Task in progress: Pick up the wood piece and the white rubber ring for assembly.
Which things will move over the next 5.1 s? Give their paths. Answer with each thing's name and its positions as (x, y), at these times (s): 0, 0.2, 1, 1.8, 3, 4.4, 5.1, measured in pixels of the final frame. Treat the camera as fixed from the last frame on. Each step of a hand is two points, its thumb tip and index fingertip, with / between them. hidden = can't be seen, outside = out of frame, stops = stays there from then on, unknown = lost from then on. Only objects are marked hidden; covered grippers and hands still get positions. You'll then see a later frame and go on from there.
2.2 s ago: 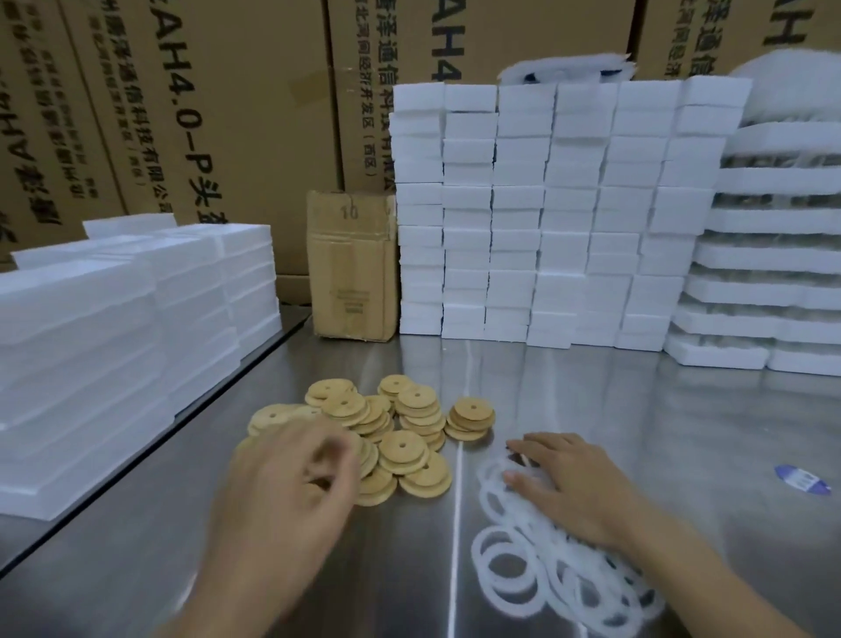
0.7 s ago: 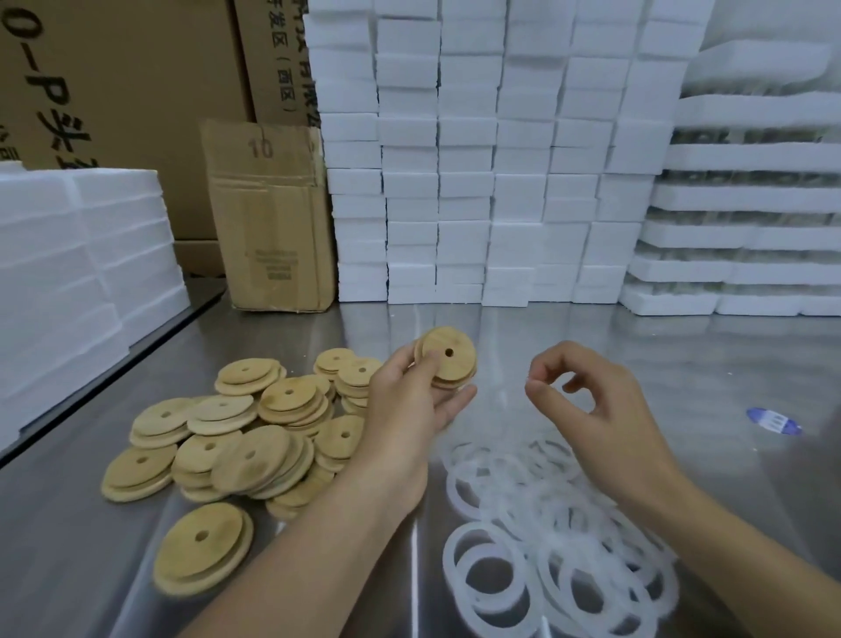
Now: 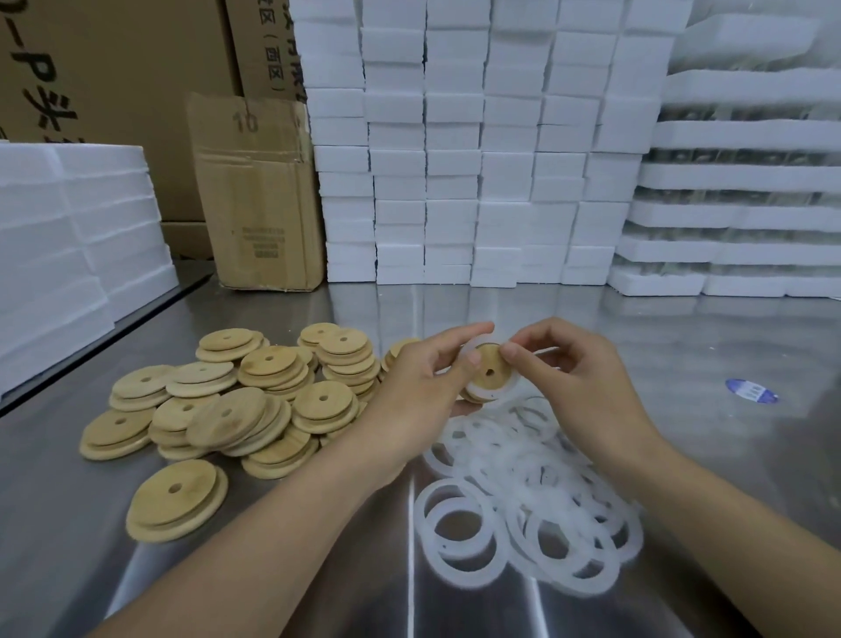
round wooden lid: (488, 371) (486, 376) (486, 376) (489, 357) (480, 390) (474, 401) (512, 370)
white rubber ring: (489, 368) (489, 375) (491, 372) (490, 354) (483, 393) (475, 404) (512, 371)
left hand: (475, 350)/(487, 321) (472, 356)/(487, 329) (472, 358)/(490, 334) (472, 354)/(476, 326) (487, 369)/(489, 361) (493, 357)/(476, 342) (467, 359)/(472, 349)
right hand: (506, 344)/(508, 351) (509, 349)/(505, 357) (518, 353)/(515, 371) (520, 356)/(522, 368) (515, 366)/(520, 383) (503, 369)/(505, 388) (524, 352)/(529, 375)

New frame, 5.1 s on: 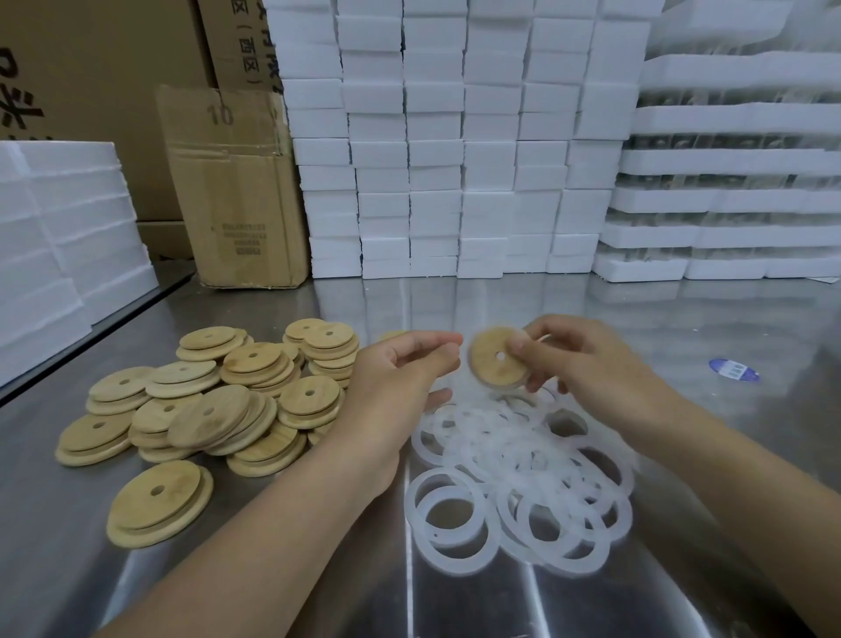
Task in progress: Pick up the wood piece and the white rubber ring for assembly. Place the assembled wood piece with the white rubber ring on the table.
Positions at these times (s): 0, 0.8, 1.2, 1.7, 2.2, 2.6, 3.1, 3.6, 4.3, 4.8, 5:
round wooden lid: (499, 357) (501, 294) stops
white rubber ring: (499, 358) (501, 294) stops
round wooden lid: (328, 337) (328, 337) (336, 338) (344, 339) (411, 324) (460, 359) (473, 374) stops
white rubber ring: hidden hidden hidden (532, 391) (546, 346) (488, 381) (475, 371) (476, 384) stops
left hand: (454, 348)/(459, 337) (446, 350)/(460, 343) (387, 334)/(400, 319) (358, 333)/(338, 328) (427, 349)/(400, 291) (449, 338)/(456, 323) (470, 357)/(480, 324) (471, 357)/(472, 344) (453, 357)/(453, 362) (451, 370)/(444, 372) (450, 376)/(440, 379)
right hand: (511, 339)/(516, 361) (561, 359)/(555, 302) (551, 364)/(543, 343) (543, 371)/(539, 380) (566, 320)/(560, 326) (500, 348)/(502, 359) (495, 346)/(493, 354) (494, 352)/(495, 364) (496, 353)/(495, 364) (496, 349)/(498, 366) (497, 354)/(501, 371)

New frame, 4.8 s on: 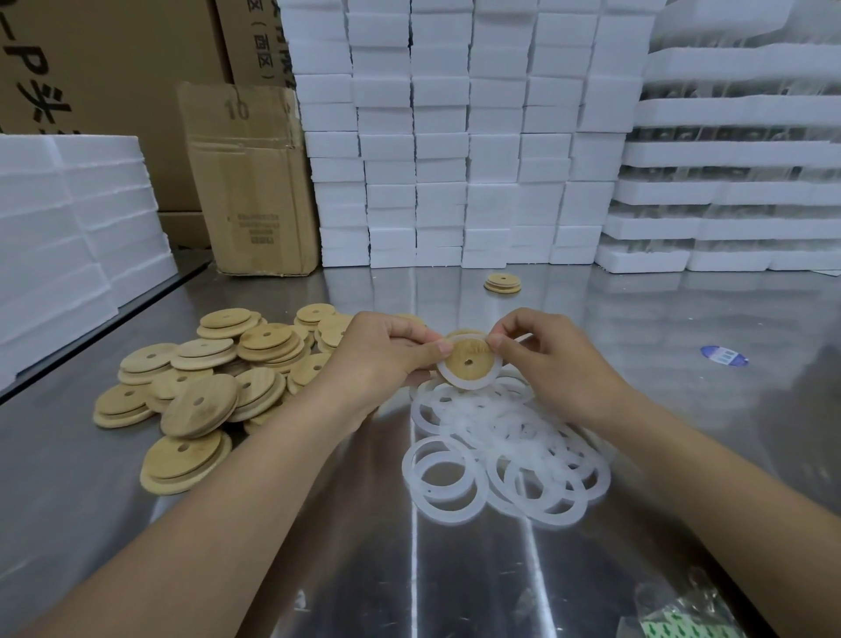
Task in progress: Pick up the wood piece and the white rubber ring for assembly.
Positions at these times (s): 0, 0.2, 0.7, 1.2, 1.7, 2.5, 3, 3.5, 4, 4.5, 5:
white rubber ring: (469, 362) (469, 362) (467, 363) (471, 363) (460, 356) (465, 358) (466, 361) (462, 345) (471, 365) (471, 365) (464, 362)
left hand: (448, 349)/(442, 351) (448, 355)/(439, 358) (446, 367)/(435, 369) (452, 361)/(440, 366) (453, 369)/(432, 349) (460, 344)/(464, 337) (461, 344)/(465, 339) (450, 331)/(458, 331) (478, 360)/(479, 338) (477, 359)/(479, 337) (470, 360)/(478, 330)
right hand: (492, 331)/(493, 347) (492, 335)/(496, 351) (491, 341)/(493, 355) (497, 356)/(504, 369) (483, 359)/(492, 373) (489, 338)/(491, 344) (489, 350)/(495, 361) (492, 345)/(498, 357) (491, 340)/(492, 352) (488, 340)/(512, 385) (487, 364)/(502, 373)

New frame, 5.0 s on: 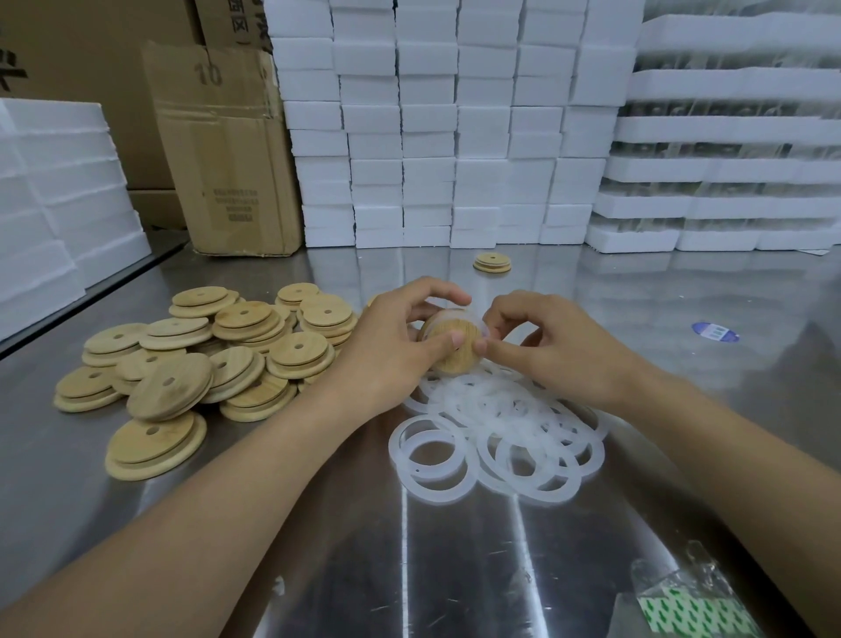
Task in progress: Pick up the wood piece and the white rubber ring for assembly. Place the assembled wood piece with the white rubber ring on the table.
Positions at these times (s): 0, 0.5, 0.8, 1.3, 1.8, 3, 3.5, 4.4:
round wooden lid: (453, 342) (460, 348) (454, 344) (452, 334) (448, 306) (526, 263) stops
white rubber ring: (453, 339) (460, 348) (454, 344) (452, 334) (448, 309) (526, 263) stops
round wooden lid: (326, 310) (326, 310) (326, 310) (326, 310) (326, 310) (326, 310) (323, 310) (417, 302)
white rubber ring: hidden hidden hidden hidden hidden hidden (505, 361) (525, 304)
left hand: (459, 336)/(468, 304) (473, 344)/(472, 291) (464, 333)/(460, 291) (456, 322)/(460, 299) (447, 289)/(439, 274) (408, 305)/(421, 296) (368, 332)/(367, 307) (436, 282)/(412, 258)
right hand: (477, 340)/(493, 349) (475, 328)/(486, 329) (483, 338)/(491, 333) (474, 339)/(488, 333) (468, 326)/(488, 333) (559, 331)/(535, 280) (527, 331)/(506, 338) (531, 273)/(529, 273)

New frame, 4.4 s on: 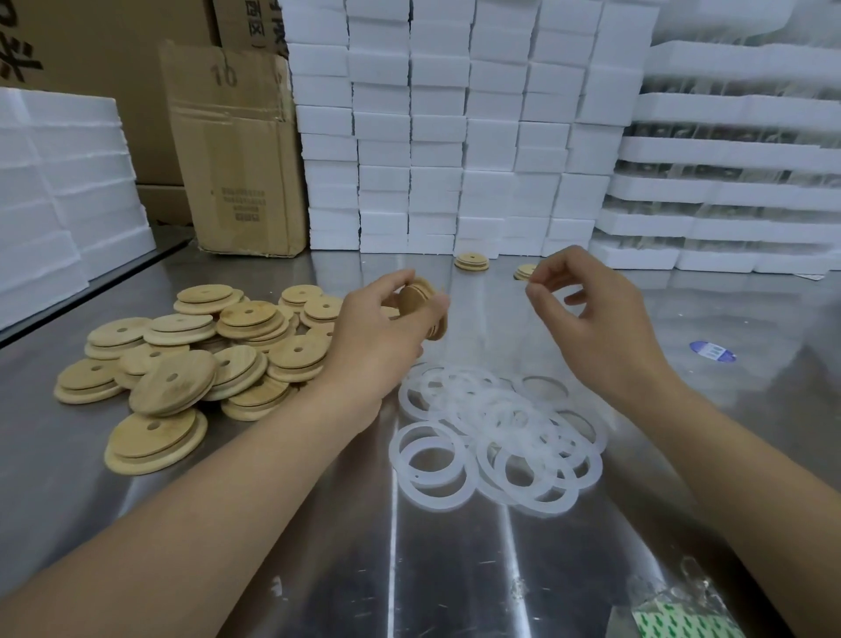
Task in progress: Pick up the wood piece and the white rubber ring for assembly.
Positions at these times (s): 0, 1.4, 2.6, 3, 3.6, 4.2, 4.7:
round wooden lid: (423, 309) (462, 346) (461, 350) (463, 348) (470, 350) stops
white rubber ring: (528, 316) (469, 345) (465, 350) (464, 347) (468, 352) stops
left hand: (441, 290)/(419, 265) (471, 336)/(476, 346) (444, 328)/(466, 331) (450, 328)/(458, 313) (458, 332)/(446, 330) (443, 343)/(438, 348) (447, 353)/(444, 361)
right hand: (536, 286)/(534, 286) (485, 315)/(484, 318) (494, 355)/(502, 365) (493, 362)/(497, 366) (475, 335)/(478, 326) (486, 329)/(485, 325) (491, 331)/(490, 328)

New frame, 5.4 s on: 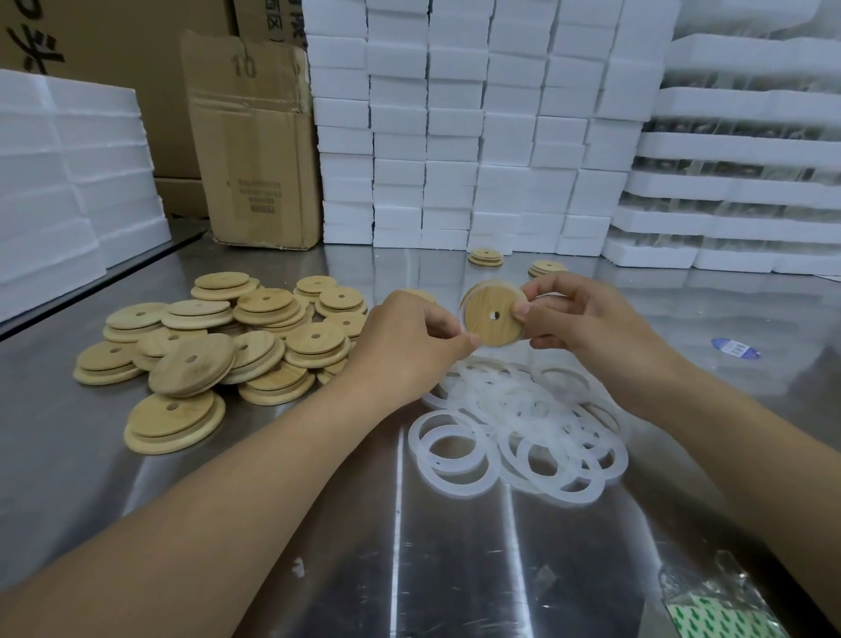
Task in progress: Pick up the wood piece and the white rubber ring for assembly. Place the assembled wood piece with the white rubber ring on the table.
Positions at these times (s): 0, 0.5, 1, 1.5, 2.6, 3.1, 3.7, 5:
round wooden lid: (495, 313) (524, 315) (572, 327) (443, 263) stops
white rubber ring: (490, 316) (523, 317) (572, 328) (443, 263) stops
round wooden lid: (418, 297) (418, 297) (418, 297) (418, 297) (418, 297) (425, 322) (434, 299) (488, 305)
white rubber ring: hidden hidden hidden hidden (532, 361) (531, 362) (530, 370) (493, 316)
left hand: (477, 335)/(467, 353) (484, 320)/(475, 334) (471, 308)/(468, 327) (481, 319)/(477, 334) (429, 338)/(417, 317) (441, 339)/(424, 306) (456, 325)/(430, 265) (459, 322)/(482, 281)
right hand: (517, 308)/(515, 305) (518, 298)/(506, 305) (557, 302)/(568, 311) (576, 314)/(564, 286) (550, 357)/(564, 372) (554, 364)/(572, 376) (549, 360)/(547, 367) (505, 292)/(503, 298)

